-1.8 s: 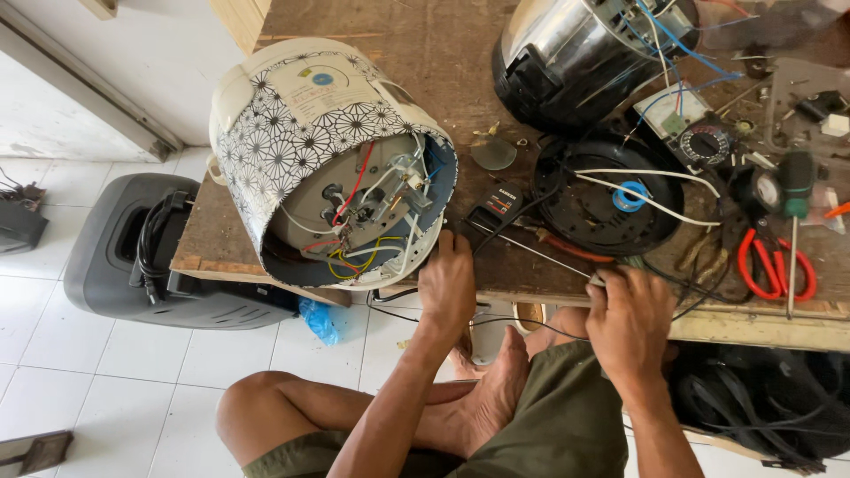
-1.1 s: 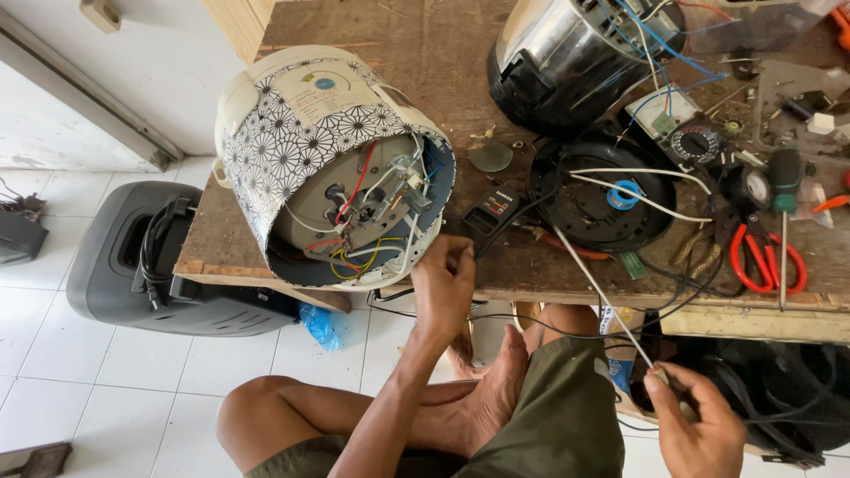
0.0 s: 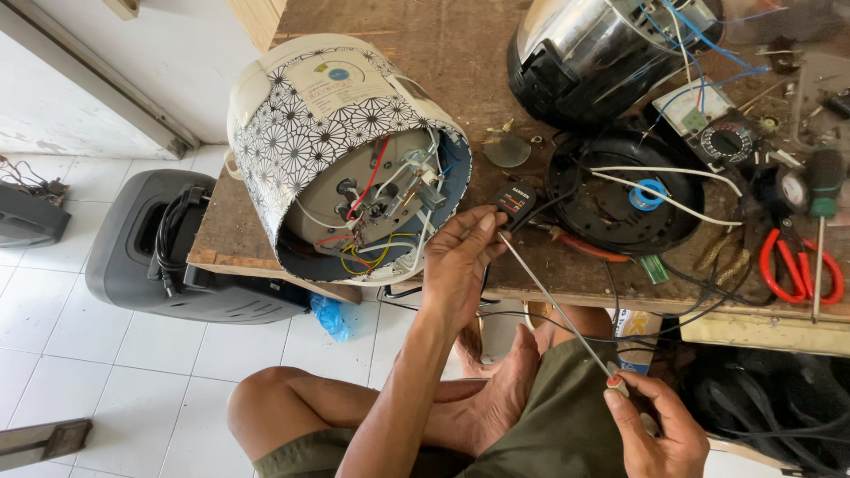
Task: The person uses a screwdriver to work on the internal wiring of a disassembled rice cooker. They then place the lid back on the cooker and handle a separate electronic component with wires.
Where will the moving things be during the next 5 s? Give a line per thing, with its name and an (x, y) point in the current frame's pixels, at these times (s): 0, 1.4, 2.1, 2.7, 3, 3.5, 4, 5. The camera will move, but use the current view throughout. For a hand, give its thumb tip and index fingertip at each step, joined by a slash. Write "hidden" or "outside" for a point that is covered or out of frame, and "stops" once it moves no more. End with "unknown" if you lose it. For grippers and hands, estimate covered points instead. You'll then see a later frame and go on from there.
long screwdriver with black and cream handle: (582, 339) (563, 305) (548, 283) (546, 280) (547, 279) (551, 274) (561, 273) (565, 264)
left hand: (490, 230)/(496, 218) (501, 223)/(510, 211) (486, 195)/(490, 176) (484, 191)/(489, 173) (487, 204)/(486, 188) (481, 81)/(424, 115) (450, 114)/(424, 128) (441, 122)/(419, 122)
right hand: (613, 398)/(621, 381) (591, 373)/(614, 354) (575, 346)/(596, 335) (573, 344)/(593, 336) (576, 343)/(596, 335) (594, 370)/(620, 349) (606, 366)/(651, 349) (611, 347)/(637, 325)

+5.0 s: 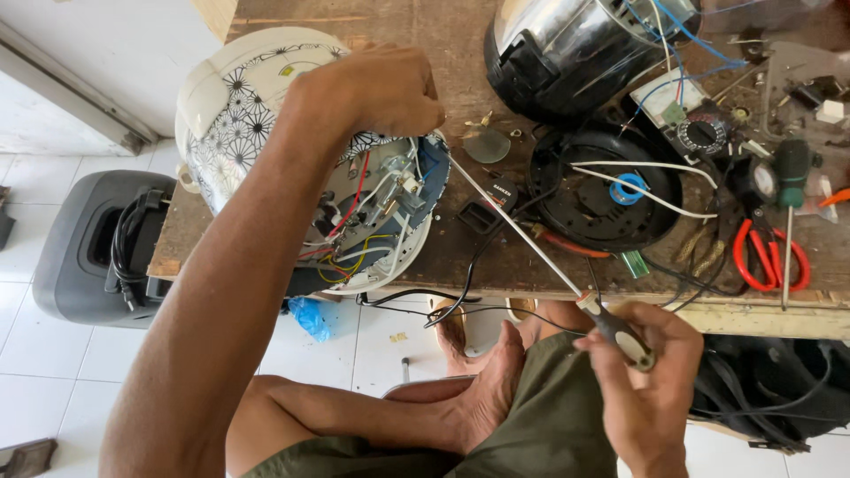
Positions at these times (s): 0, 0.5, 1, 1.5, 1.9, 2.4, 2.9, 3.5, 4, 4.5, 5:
long screwdriver with black and cream handle: (551, 263) (547, 270) (542, 255) (532, 263) (533, 256) (529, 261) (538, 262) (579, 287) (580, 305) (564, 314) (578, 301)
left hand: (419, 119)/(395, 120) (426, 120)/(393, 120) (420, 170)/(423, 120) (394, 137)/(401, 137) (383, 140)/(389, 154) (384, 144)/(387, 155) (385, 145)/(391, 154) (449, 210)/(484, 153) (454, 264)/(447, 223) (447, 264)/(460, 246) (473, 244)/(480, 236)
right hand: (600, 347)/(624, 323) (595, 345)/(621, 337) (584, 322)/(603, 299) (570, 315)/(578, 289) (584, 306)/(568, 292) (568, 315)/(560, 299) (563, 312)/(561, 290) (610, 359)/(604, 331) (595, 369)/(597, 343) (576, 372)/(579, 347) (589, 369)/(588, 338)

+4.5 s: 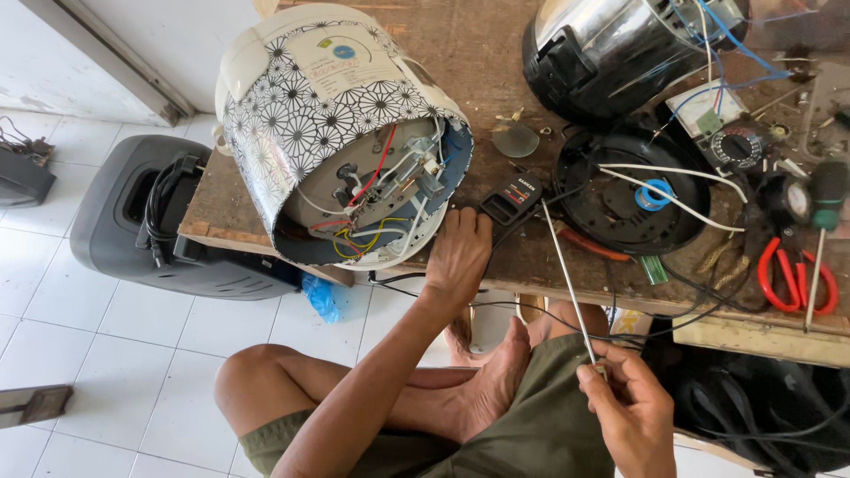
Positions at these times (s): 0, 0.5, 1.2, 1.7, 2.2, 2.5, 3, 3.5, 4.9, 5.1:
long screwdriver with black and cream handle: (580, 319) (596, 307) (567, 327) (575, 324) (551, 297) (546, 267) (543, 253) (549, 254) (568, 252) (558, 250)
left hand: (467, 258)/(482, 241) (496, 240)/(504, 232) (480, 212)/(486, 208) (491, 215)/(497, 215) (481, 207)/(489, 188) (474, 177)/(481, 157) (474, 167)/(477, 139) (462, 200)/(468, 183) (427, 80)/(395, 95) (427, 64)/(381, 77)
right hand: (586, 378)/(591, 353) (601, 374)/(603, 344) (588, 395)/(594, 367) (602, 387)/(603, 365) (580, 369)/(601, 347) (581, 341)/(602, 329) (579, 326)/(600, 313) (585, 323)/(607, 307) (667, 351)/(664, 326) (599, 337)/(631, 309)

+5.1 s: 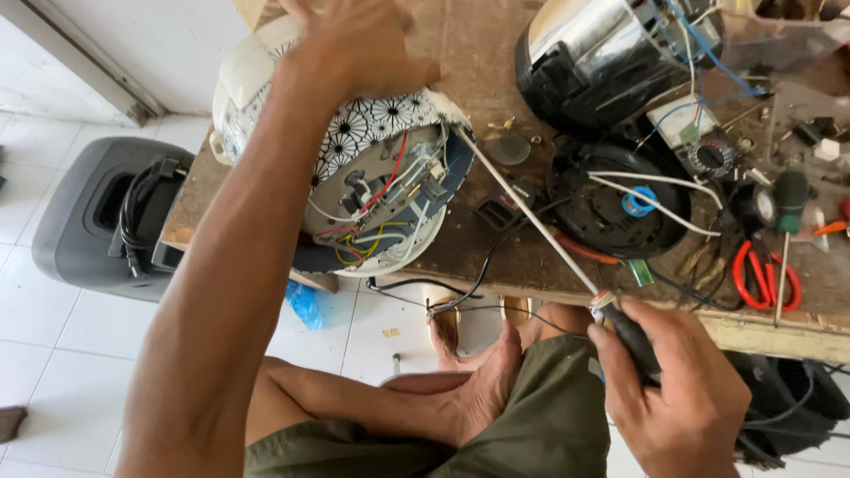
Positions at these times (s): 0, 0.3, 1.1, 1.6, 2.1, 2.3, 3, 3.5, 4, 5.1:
long screwdriver with black and cream handle: (563, 252) (563, 261) (553, 263) (555, 272) (561, 265) (563, 255) (560, 263) (575, 276) (528, 173) (454, 105)
left hand: (433, 68)/(386, 80) (446, 76)/(402, 77) (447, 82)/(415, 67) (441, 85)/(413, 72) (442, 82)/(402, 71) (442, 83)/(411, 68) (443, 87)/(408, 69) (444, 76)/(411, 41) (434, 46)/outside (408, 80)/(363, 20)
right hand: (604, 336)/(635, 308) (588, 328)/(594, 294) (589, 338)/(577, 304) (602, 329)/(561, 311) (620, 316)/(573, 304) (599, 318)/(593, 288) (594, 329)/(585, 302) (628, 348)/(610, 320) (539, 202)/(540, 207) (461, 157)/(466, 150)

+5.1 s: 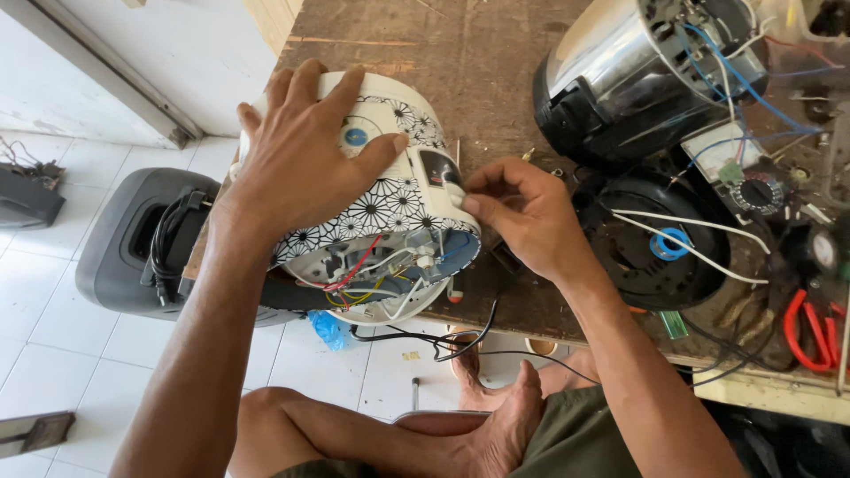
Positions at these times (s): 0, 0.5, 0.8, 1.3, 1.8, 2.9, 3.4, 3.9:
right hand: (466, 209)/(470, 202) (473, 243)/(470, 206) (492, 220)/(490, 194) (471, 244)/(468, 200) (476, 203)/(483, 196) (471, 240)/(469, 202) (468, 201)/(477, 194) (479, 229)/(468, 203)

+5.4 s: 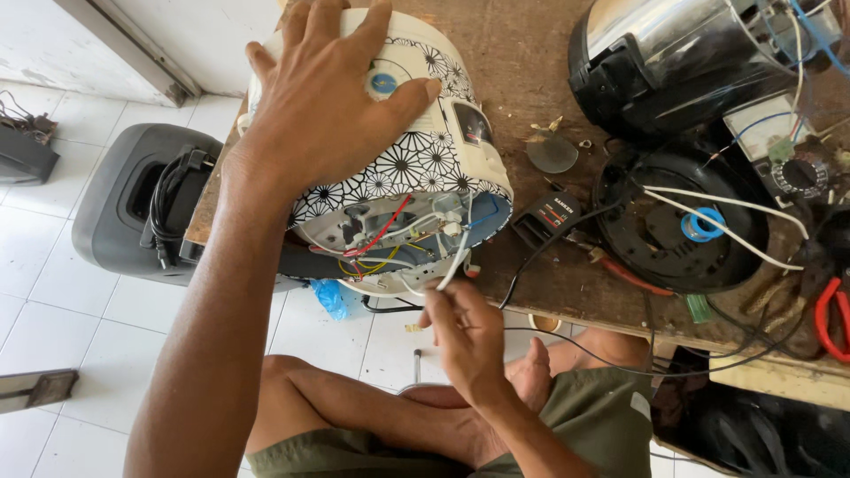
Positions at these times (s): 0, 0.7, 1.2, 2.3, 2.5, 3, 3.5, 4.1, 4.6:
white patterned rice cooker: (377, 154) (379, 154) (379, 153) (392, 151) (388, 153) (390, 161) (388, 153) (393, 145) (395, 122)
left hand: (433, 93)/(393, 17) (435, 90)/(395, 2) (435, 91)/(393, 20) (439, 86)/(395, 8) (427, 76)/outside (308, 303)/(295, 264) (313, 277)/(334, 295) (286, 245)/(321, 269) (286, 195)/(307, 224)
right hand: (431, 303)/(423, 305) (518, 268)/(521, 247) (500, 211)/(495, 169) (506, 202)/(513, 172) (501, 210)/(504, 162) (489, 311)/(492, 284) (493, 298)/(507, 266) (461, 272)/(497, 230) (464, 205)/(476, 185)

